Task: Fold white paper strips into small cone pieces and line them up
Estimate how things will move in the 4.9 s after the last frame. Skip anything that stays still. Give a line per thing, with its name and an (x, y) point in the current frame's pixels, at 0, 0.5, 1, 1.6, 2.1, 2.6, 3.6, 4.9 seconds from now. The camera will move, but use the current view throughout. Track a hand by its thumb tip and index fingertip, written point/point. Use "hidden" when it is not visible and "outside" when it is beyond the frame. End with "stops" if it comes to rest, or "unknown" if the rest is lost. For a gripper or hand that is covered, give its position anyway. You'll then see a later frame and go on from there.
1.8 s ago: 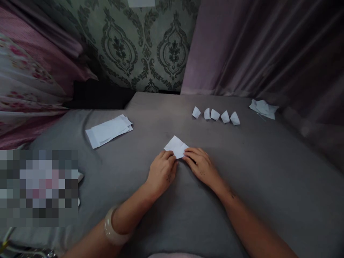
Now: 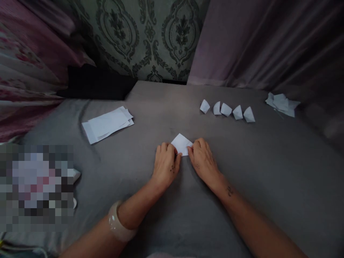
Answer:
folded white paper piece: (181, 145) (183, 144) (185, 145) (184, 145) (179, 151) (181, 153) (186, 151) (186, 150)
left hand: (180, 153)/(177, 154) (179, 155)/(187, 150) (181, 156)/(187, 147) (175, 145)/(172, 140) (175, 158)/(175, 152) (175, 169)/(180, 162) (181, 156)/(181, 158) (183, 154)/(181, 154)
right hand: (189, 147)/(191, 149) (194, 145)/(196, 147) (182, 169)/(182, 156) (182, 165)/(184, 150) (186, 154)/(180, 153) (196, 167)/(182, 159) (200, 169)/(186, 165) (202, 171)/(183, 164)

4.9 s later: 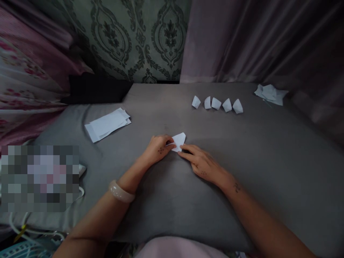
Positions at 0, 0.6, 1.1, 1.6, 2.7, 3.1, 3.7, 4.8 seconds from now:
left hand: (175, 145)/(174, 146) (171, 143)/(170, 146) (171, 142)/(170, 145) (172, 142)/(170, 144) (179, 164)/(174, 148) (166, 144)/(165, 139) (173, 150)/(179, 147) (179, 155)/(179, 155)
right hand: (193, 159)/(176, 154) (192, 158)/(177, 154) (190, 159)/(177, 155) (189, 156)/(179, 158) (190, 157)/(176, 153) (187, 158)/(175, 155) (181, 160)/(174, 155) (183, 143)/(182, 142)

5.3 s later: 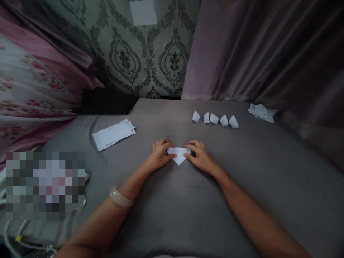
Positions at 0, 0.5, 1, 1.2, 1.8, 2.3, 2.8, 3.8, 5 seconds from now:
left hand: (175, 155)/(175, 148) (175, 155)/(175, 150) (175, 154)/(176, 155) (174, 155)/(176, 155) (175, 162)/(180, 155) (175, 165)/(179, 156) (172, 163)/(176, 153) (173, 153)/(172, 146) (177, 154)/(176, 154)
right hand: (185, 154)/(183, 147) (185, 154)/(185, 152) (187, 155)/(182, 155) (188, 156)/(183, 156) (199, 165)/(187, 157) (186, 162)/(176, 156) (176, 163)/(172, 153) (185, 154)/(185, 153) (187, 154)/(187, 143)

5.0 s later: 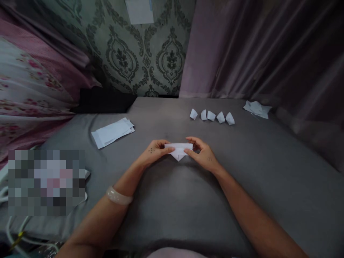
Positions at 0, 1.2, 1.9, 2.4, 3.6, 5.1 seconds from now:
left hand: (176, 149)/(174, 149) (175, 147)/(174, 149) (173, 154)/(173, 155) (173, 159)/(176, 155) (175, 147)/(173, 147) (171, 149)/(171, 152)
right hand: (185, 150)/(185, 139) (185, 148)/(181, 149) (186, 154)/(181, 152) (178, 158)/(176, 148) (186, 149)/(185, 143) (189, 148)/(187, 151)

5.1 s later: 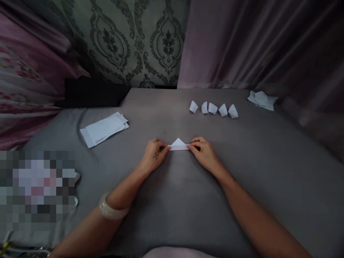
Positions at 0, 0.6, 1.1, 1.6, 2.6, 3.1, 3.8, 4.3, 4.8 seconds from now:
folded white paper piece: (178, 145) (178, 146) (178, 146) (179, 143) (181, 145) (190, 146) (182, 151) (181, 148) (181, 148)
left hand: (170, 147)/(169, 150) (169, 147)/(166, 150) (169, 147)/(166, 147) (177, 157)/(178, 156) (178, 151)/(176, 150) (183, 149)/(185, 153) (180, 146)/(181, 145) (179, 145)/(181, 140) (179, 145)/(182, 140)
right hand: (188, 145)/(187, 148) (188, 144)/(189, 149) (188, 145)/(191, 149) (183, 156)/(174, 147) (190, 145)/(184, 144) (188, 145)/(186, 146) (189, 149)/(189, 149) (189, 153)/(181, 139) (186, 152)/(179, 139)

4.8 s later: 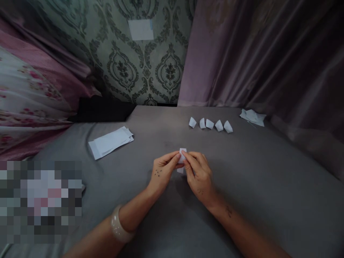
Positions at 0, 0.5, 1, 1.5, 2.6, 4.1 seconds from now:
folded white paper piece: (182, 158) (182, 155) (182, 155) (183, 156) (185, 157) (180, 173)
right hand: (187, 162)/(181, 150) (186, 162)/(180, 151) (187, 161)/(180, 152) (190, 162)/(184, 154) (186, 157)/(186, 157) (184, 166)/(183, 166)

